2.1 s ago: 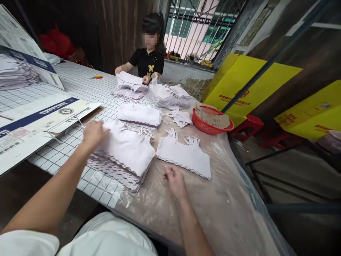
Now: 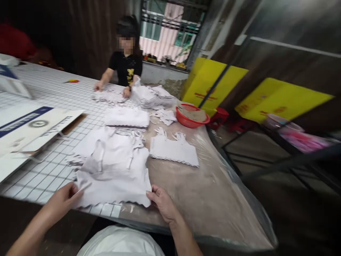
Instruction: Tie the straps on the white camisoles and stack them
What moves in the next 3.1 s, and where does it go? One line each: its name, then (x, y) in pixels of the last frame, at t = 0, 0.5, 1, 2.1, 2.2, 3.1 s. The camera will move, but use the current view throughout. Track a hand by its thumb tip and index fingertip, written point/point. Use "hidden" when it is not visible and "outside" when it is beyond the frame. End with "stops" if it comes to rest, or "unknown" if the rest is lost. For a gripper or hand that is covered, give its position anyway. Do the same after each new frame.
white scalloped camisole: (113, 181) (170, 149) (177, 135) (175, 151) (173, 152) (176, 151)
left hand: (86, 190)/(74, 198) (150, 129)/(145, 127) (161, 126)/(159, 126) (156, 151)/(154, 150) unknown
right hand: (146, 191)/(147, 194) (197, 139)/(197, 142) (193, 133)/(193, 135) (196, 159)/(197, 159) (197, 157)/(199, 155) (179, 147)/(180, 151)

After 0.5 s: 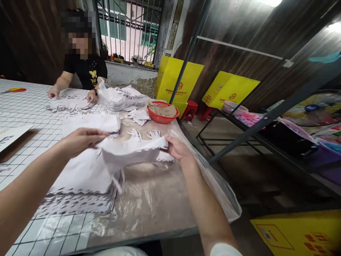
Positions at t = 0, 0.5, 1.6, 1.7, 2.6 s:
white scalloped camisole: (133, 151) (148, 134) (148, 150) stops
left hand: (107, 134)/(103, 133) (131, 127)/(129, 128) (128, 155)/(126, 154) unknown
right hand: (162, 134)/(163, 137) (163, 129)/(164, 130) (170, 153)/(171, 153) (171, 150)/(172, 148) (150, 146)/(153, 148)

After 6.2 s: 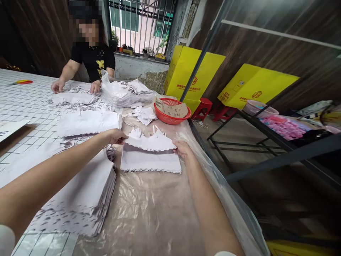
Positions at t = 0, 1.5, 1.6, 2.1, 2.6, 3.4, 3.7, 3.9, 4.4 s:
white scalloped camisole: (150, 142) (148, 157) stops
white scalloped camisole: (75, 181) (75, 181) (75, 181) (68, 175) (53, 188) (44, 197) (43, 210) (38, 221) (112, 201)
left hand: (130, 138)/(128, 134) (128, 155)/(129, 150) (123, 149)/(123, 145) (11, 179)/(5, 176) outside outside unknown
right hand: (170, 140)/(172, 142) (176, 162)/(176, 158) (176, 161)/(177, 159) (92, 192)/(103, 192) (81, 206)/(100, 200) (82, 219)/(102, 215) (97, 223)/(113, 226) (102, 225)/(115, 237) (164, 168)/(166, 173)

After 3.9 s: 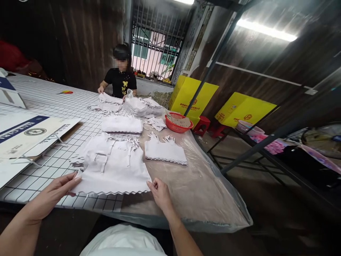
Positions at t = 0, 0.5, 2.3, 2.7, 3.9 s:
white scalloped camisole: (113, 171) (158, 161) (165, 149) stops
white scalloped camisole: hidden (117, 160) (117, 160) (117, 160) (161, 152)
left hand: (80, 178)/(81, 178) (136, 141)/(132, 142) unknown
right hand: (147, 180)/(154, 189) (185, 148)/(186, 152) (184, 154)/(186, 151) (175, 155)/(177, 153) (187, 145)/(186, 147)

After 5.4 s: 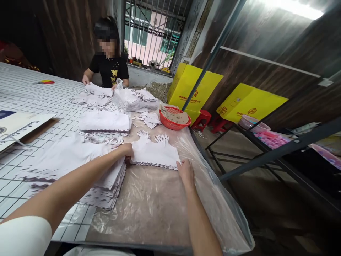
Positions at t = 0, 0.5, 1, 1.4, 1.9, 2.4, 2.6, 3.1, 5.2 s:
white scalloped camisole: (72, 158) (72, 158) (66, 162) (15, 166) (33, 163) (30, 166) (34, 169) (45, 173) (117, 173)
left hand: (138, 154)/(136, 150) (108, 159)/(109, 160) (50, 159)/(42, 160) (45, 159)/(28, 161) (33, 158)/(32, 166) (27, 165)/(26, 167) (24, 169)/(23, 169) (20, 175)/(19, 177) unknown

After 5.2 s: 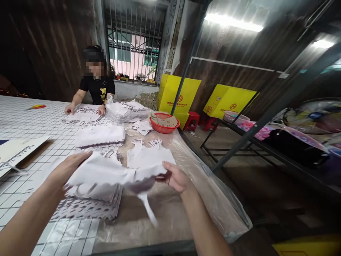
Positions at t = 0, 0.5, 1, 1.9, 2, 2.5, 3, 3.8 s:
white scalloped camisole: (117, 175) (152, 141) (153, 147) (153, 157) stops
white scalloped camisole: hidden (84, 168) (84, 168) (84, 168) (84, 168) (84, 168) (77, 177) (77, 177)
right hand: (160, 160)/(160, 163) (168, 137)/(168, 137) (173, 146)/(172, 146) (161, 151)/(164, 146) (158, 152)/(160, 147) (158, 150)/(163, 147) (106, 187)/(114, 192) (110, 185)/(119, 187)

